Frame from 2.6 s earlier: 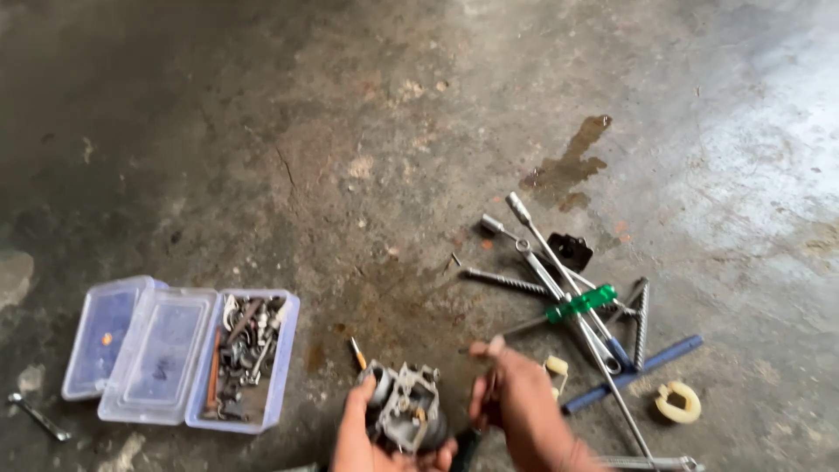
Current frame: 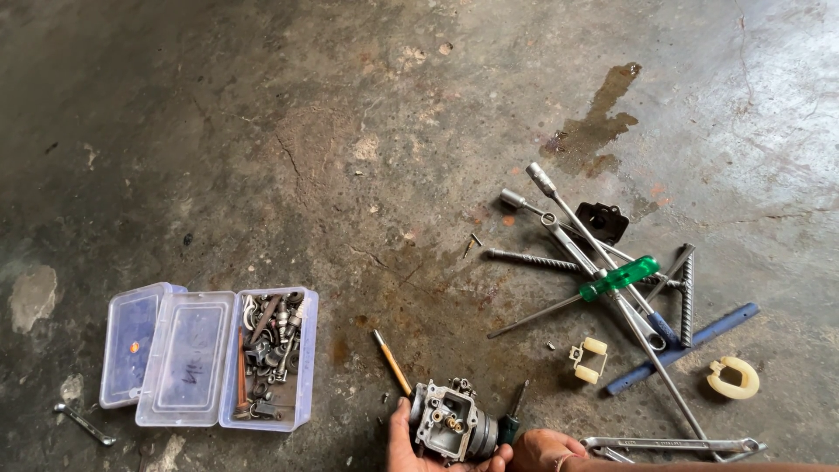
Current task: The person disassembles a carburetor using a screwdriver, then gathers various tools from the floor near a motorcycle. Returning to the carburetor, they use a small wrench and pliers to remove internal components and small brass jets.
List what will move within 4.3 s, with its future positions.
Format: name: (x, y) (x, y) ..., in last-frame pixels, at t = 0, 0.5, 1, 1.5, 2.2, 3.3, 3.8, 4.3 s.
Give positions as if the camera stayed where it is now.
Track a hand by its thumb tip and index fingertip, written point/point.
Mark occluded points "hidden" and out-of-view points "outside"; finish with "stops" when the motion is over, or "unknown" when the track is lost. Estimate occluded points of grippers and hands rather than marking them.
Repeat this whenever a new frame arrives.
metal carburetor body: (448, 422) (449, 422) (445, 396) (446, 414) (439, 411) (447, 395) (438, 400) (435, 407)
long red-handled screwdriver: hidden hidden hidden (640, 444) (594, 430) hidden hidden (597, 371)
left hand: (402, 397)/(476, 404) (404, 396)/(476, 403) (398, 378)/(467, 391) (394, 398)/(465, 402) (388, 394)/(464, 394) (398, 386)/(485, 383) (391, 388)/(476, 383) (390, 397)/(449, 388)

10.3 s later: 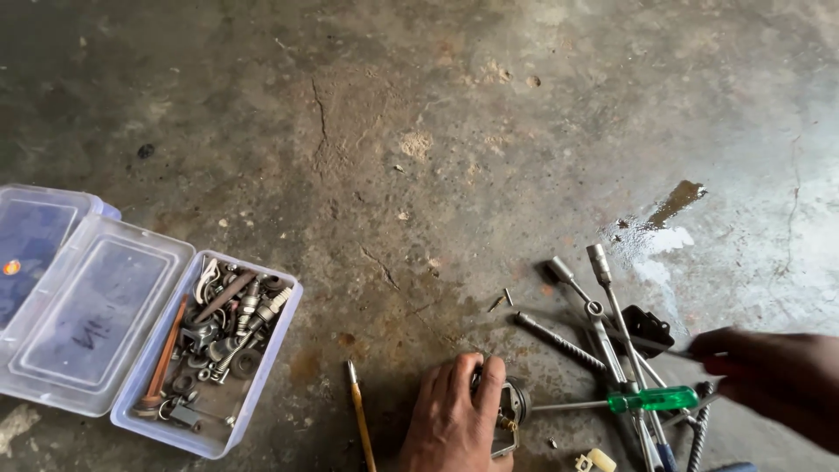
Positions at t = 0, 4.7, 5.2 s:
metal carburetor body: (501, 409) (505, 385) (486, 385)
long red-handled screwdriver: (666, 350) (561, 351) (561, 351)
left hand: (508, 453)/(497, 357) (525, 411)/(481, 344) (511, 416)/(472, 343)

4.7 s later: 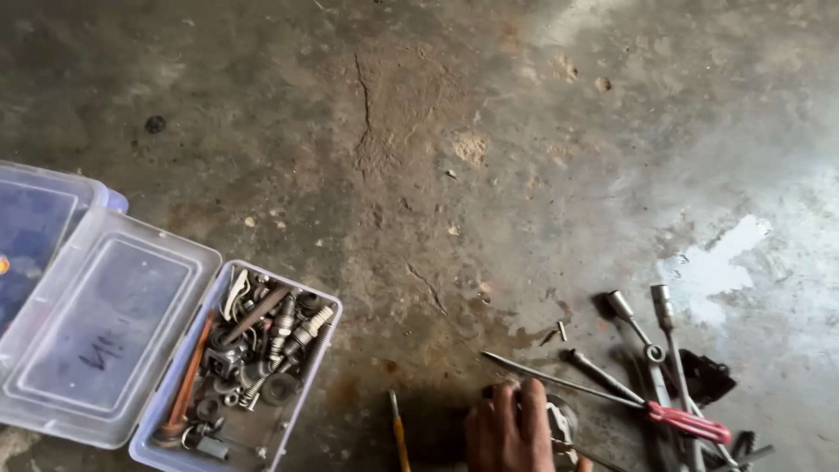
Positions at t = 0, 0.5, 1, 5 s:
metal carburetor body: (551, 425) (534, 425) (535, 429) (508, 432)
left hand: (572, 456)/(524, 376) (559, 461)/(523, 380) outside/(533, 381) outside

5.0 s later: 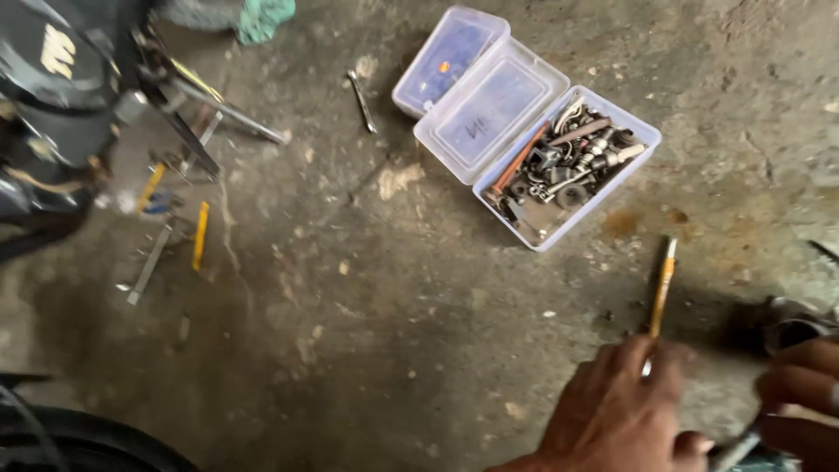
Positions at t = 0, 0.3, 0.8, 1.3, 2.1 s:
left hand: (703, 453)/(677, 353) (658, 424)/(652, 384) (686, 409)/(658, 389) outside unknown
right hand: (797, 440)/(772, 409) (800, 444)/(783, 422) unknown

